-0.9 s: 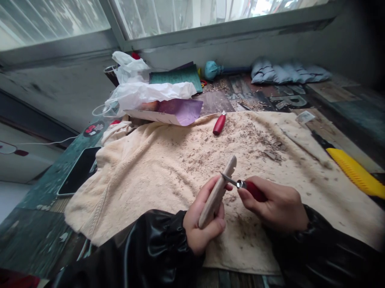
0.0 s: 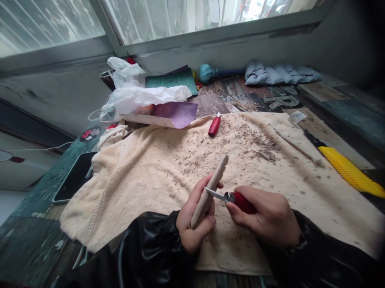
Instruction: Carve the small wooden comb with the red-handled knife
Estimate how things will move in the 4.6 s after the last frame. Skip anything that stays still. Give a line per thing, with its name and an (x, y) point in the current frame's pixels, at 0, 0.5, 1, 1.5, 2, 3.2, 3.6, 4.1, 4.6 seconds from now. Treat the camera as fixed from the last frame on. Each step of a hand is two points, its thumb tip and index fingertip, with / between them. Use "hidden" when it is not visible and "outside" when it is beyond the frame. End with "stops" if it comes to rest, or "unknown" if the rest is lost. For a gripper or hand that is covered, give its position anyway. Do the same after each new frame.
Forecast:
red-handled carving knife: (236, 200) (238, 193) (240, 191) (235, 202) (242, 190) (245, 186) (246, 183) (252, 181) (243, 189)
left hand: (219, 219)/(214, 177) (216, 215)/(210, 176) (209, 213)/(208, 174) (211, 216)/(209, 174) (216, 217)/(213, 178) (222, 227)/(219, 180) (222, 228)/(221, 181) (223, 235)/(224, 183) (224, 229)/(222, 180)
right hand: (227, 206)/(243, 211) (230, 203)/(245, 208) (229, 201)/(247, 206) (226, 205)/(246, 210) (232, 195)/(243, 199) (238, 188)/(247, 193) (237, 190)/(248, 196) (243, 184)/(251, 190) (236, 189)/(247, 196)

